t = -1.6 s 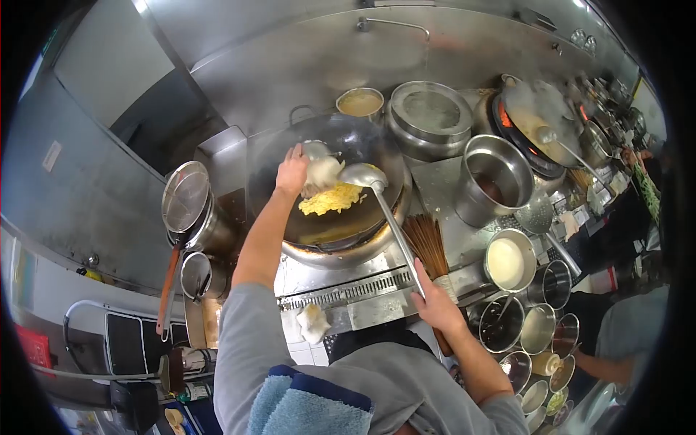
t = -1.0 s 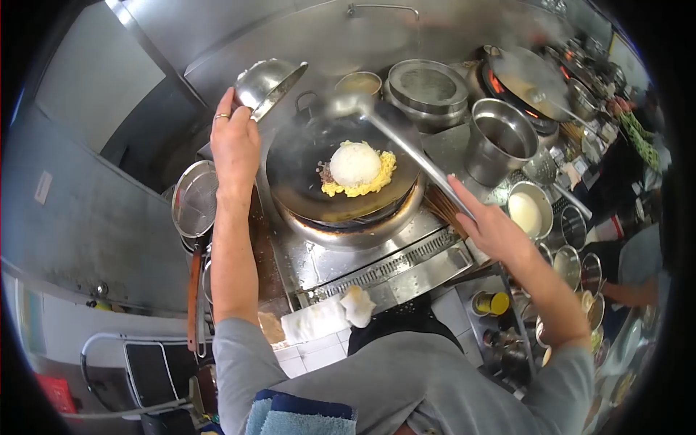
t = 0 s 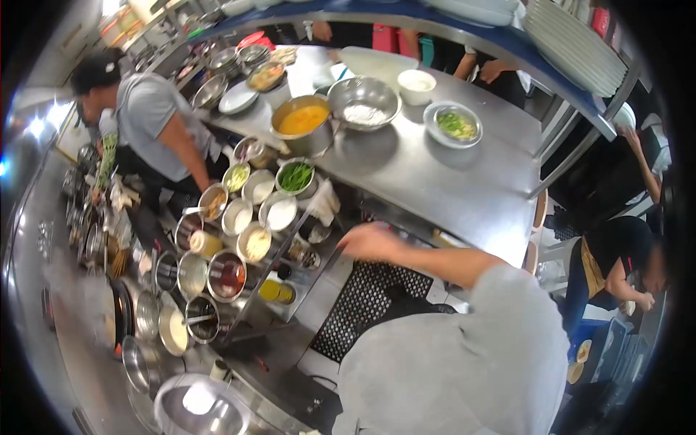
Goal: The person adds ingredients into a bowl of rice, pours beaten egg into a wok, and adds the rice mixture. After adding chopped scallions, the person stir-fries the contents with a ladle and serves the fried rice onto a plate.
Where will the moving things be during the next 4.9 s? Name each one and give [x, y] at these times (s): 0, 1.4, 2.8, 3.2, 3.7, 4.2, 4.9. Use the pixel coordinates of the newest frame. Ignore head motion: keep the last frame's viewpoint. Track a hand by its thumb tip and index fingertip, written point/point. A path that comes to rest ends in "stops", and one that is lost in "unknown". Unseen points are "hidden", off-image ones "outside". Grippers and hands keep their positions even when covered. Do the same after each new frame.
steel mixing bowl: [202, 409] [553, 257] hidden hidden hidden hidden hidden
left hand: [260, 392]/[246, 384] [534, 252]/[533, 244] [452, 346]/[450, 343] [392, 368]/[390, 369] outside outside outside
right hand: [382, 211]/[379, 212] [556, 284]/[552, 281] [515, 358]/[510, 364] [440, 322]/[439, 316] outside [186, 411]/[176, 419] [196, 431]/outside

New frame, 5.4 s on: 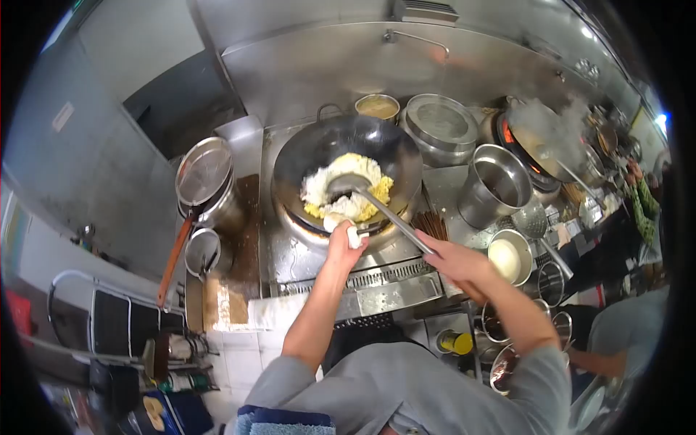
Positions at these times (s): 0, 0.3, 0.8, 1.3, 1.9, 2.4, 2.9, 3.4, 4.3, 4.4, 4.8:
long steel ladle with wooden handle: [399, 223] [411, 215] [415, 198] [388, 173] [361, 125] [389, 107] [363, 164] [340, 132] [365, 101] [375, 127] [364, 148]
small stained white cloth: [343, 228] [346, 242] [349, 259] [332, 225] [339, 229] [350, 281] [330, 230] [329, 221] [330, 268] [330, 247] [332, 230]
large black wok: [347, 174] [345, 185] [347, 193] [342, 169] [339, 175] [343, 201] [339, 179] [336, 168] [333, 195] [334, 186] [339, 177]
left hand: [350, 229]/[353, 226] [354, 246]/[355, 243] [356, 255]/[357, 252] [338, 218]/[343, 220] [348, 230]/[350, 230] [356, 266]/[360, 263] [339, 238]/[346, 236] [338, 220]/[340, 219] [334, 251]/[341, 246] [336, 244]/[340, 239] [341, 235]/[346, 232]
right hand: [427, 259]/[420, 231] [451, 270]/[441, 251] [453, 265]/[444, 264] [430, 155]/[422, 157] [361, 72]/[366, 79] [382, 55]/[392, 62] [352, 101]/[359, 114] [334, 71]/[342, 78] [358, 48]/[367, 58] [362, 60]/[373, 71] [353, 88]/[360, 99]

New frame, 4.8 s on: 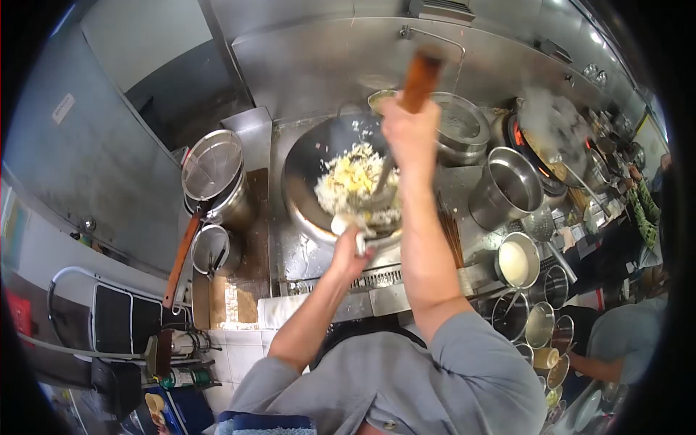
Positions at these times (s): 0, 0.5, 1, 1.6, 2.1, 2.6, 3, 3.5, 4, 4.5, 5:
long steel ladle with wooden handle: [395, 150] [366, 129] [381, 103] [386, 145] [390, 101] [399, 122] [375, 106] [394, 139] [385, 114] [378, 121] [368, 99]
small stained white cloth: [350, 231] [343, 220] [344, 220] [347, 229] [357, 274] [348, 220] [349, 221] [348, 231] [355, 260] [345, 220] [343, 220]
large black wok: [355, 175] [349, 168] [349, 164] [351, 175] [352, 200] [354, 165] [351, 165] [353, 173] [352, 191] [348, 166] [350, 162]
left hand: [360, 236]/[365, 233] [350, 217]/[354, 217] [352, 219]/[355, 218] [355, 232]/[358, 228] [364, 263]/[365, 256] [358, 221]/[360, 219] [356, 222]/[359, 222] [356, 234]/[361, 233] [363, 254]/[366, 251] [352, 219]/[355, 218] [352, 221]/[356, 218]
right hand: [388, 87]/[396, 100] [374, 60]/[379, 68] [385, 51]/[392, 59] [386, 77]/[392, 87] [393, 35]/[393, 48] [387, 74]/[399, 81] [384, 57]/[388, 64] [387, 67]/[396, 80] [390, 56]/[392, 69] [374, 77]/[382, 88] [368, 52]/[377, 57]

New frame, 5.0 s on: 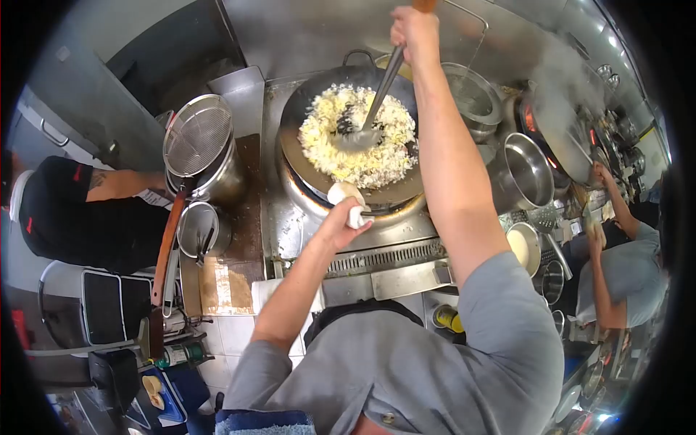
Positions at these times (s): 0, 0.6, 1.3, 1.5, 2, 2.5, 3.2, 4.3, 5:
long steel ladle with wooden handle: [393, 67] [418, 80] [412, 91] [422, 102] [386, 72] [375, 92] [416, 101] [455, 159] [439, 118]
small stained white cloth: [348, 201] [362, 244] [349, 203] [349, 201] [350, 202] [350, 201] [347, 202] [367, 223] [351, 202]
large black wok: [359, 135] [366, 164] [358, 146] [358, 141] [353, 140] [350, 140] [359, 140] [373, 159] [362, 140]
left hand: [358, 202]/[362, 199] [368, 237]/[371, 235] [359, 202]/[360, 200] [360, 202]/[361, 200] [360, 204]/[363, 204] [360, 202]/[364, 203] [358, 199]/[363, 201] [376, 229]/[379, 224] [360, 200]/[363, 197]
right hand: [398, 13]/[409, 21] [424, 25]/[428, 38] [422, 13]/[424, 28] [411, 44]/[428, 55] [378, 5]/[389, 14] [361, 32]/[376, 40] [431, 56]/[443, 70] [460, 78]/[467, 96] [429, 49]/[443, 60]

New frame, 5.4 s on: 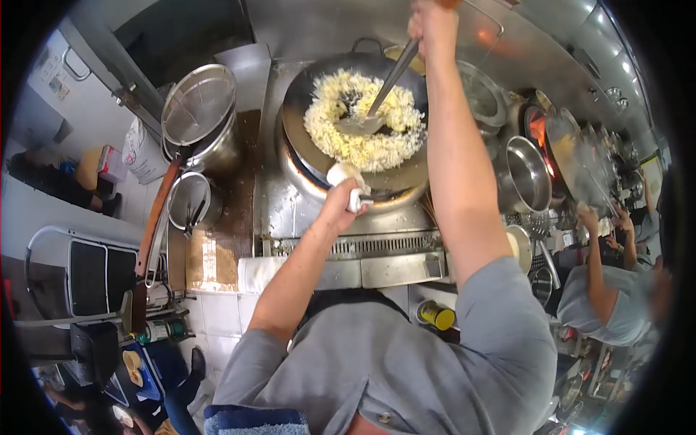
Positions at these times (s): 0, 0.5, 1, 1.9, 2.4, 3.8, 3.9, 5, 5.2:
long steel ladle with wooden handle: [402, 63] [405, 100] [420, 70] [440, 126] [411, 95] [441, 65] [422, 75] [445, 64] [445, 80]
small stained white cloth: [348, 182] [347, 181] [347, 183] [368, 201] [349, 185] [348, 184] [348, 184] [367, 250] [350, 184]
large black wok: [361, 123] [358, 122] [362, 121] [378, 137] [362, 125] [364, 120] [363, 122] [374, 163] [365, 131]
left hand: [357, 183]/[361, 181] [357, 182]/[361, 180] [356, 183]/[359, 181] [375, 210]/[378, 205] [358, 183]/[362, 183] [357, 183]/[361, 179] [358, 187]/[359, 181] [376, 248]/[376, 238] [357, 182]/[359, 180]
right hand: [419, 2]/[429, 14] [430, 63]/[441, 85] [450, 18]/[457, 29] [455, 51]/[463, 69] [421, 30]/[431, 44] [462, 22]/[477, 41] [451, 21]/[462, 34] outside/[461, 3] [461, 16]/[468, 29]

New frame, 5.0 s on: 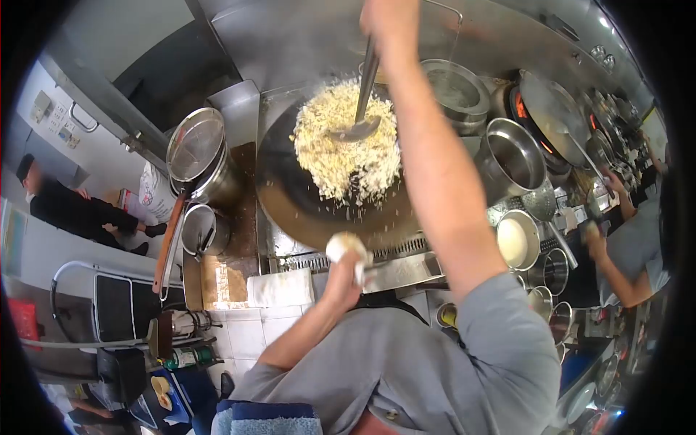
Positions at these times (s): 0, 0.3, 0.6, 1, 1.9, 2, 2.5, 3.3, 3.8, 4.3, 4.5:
long steel ladle with wooden handle: [370, 65] [364, 80] [366, 98] [347, 101] [362, 81] [356, 84] [347, 65] [365, 87] [369, 120] [342, 92] [373, 96]
small stained white cloth: [349, 252] [331, 196] [329, 194] [328, 194] [329, 195] [329, 195] [329, 196] [339, 220] [333, 209] [325, 194] [326, 193]
large black wok: [344, 172] [336, 144] [336, 141] [332, 143] [336, 138] [336, 137] [334, 139] [334, 154] [333, 150] [328, 140] [332, 138]
left hand: [357, 250]/[357, 241] [337, 192]/[338, 190] [336, 191]/[340, 190] [336, 193]/[340, 190] [336, 195]/[340, 191] [336, 195]/[339, 192] [335, 194]/[337, 191] [348, 226]/[349, 218] [341, 204]/[344, 203] [332, 192]/[335, 188] [335, 192]/[337, 189]
right hand: outside/[366, 5] [359, 18]/[366, 28] [371, 37]/[380, 43] [338, 13]/[353, 21] [373, 21]/[382, 28] [362, 19]/[374, 26] [335, 4]/[342, 9] [361, 31]/[370, 39] [358, 62]/[370, 74] [345, 26]/[353, 40] [369, 36]/[383, 45]

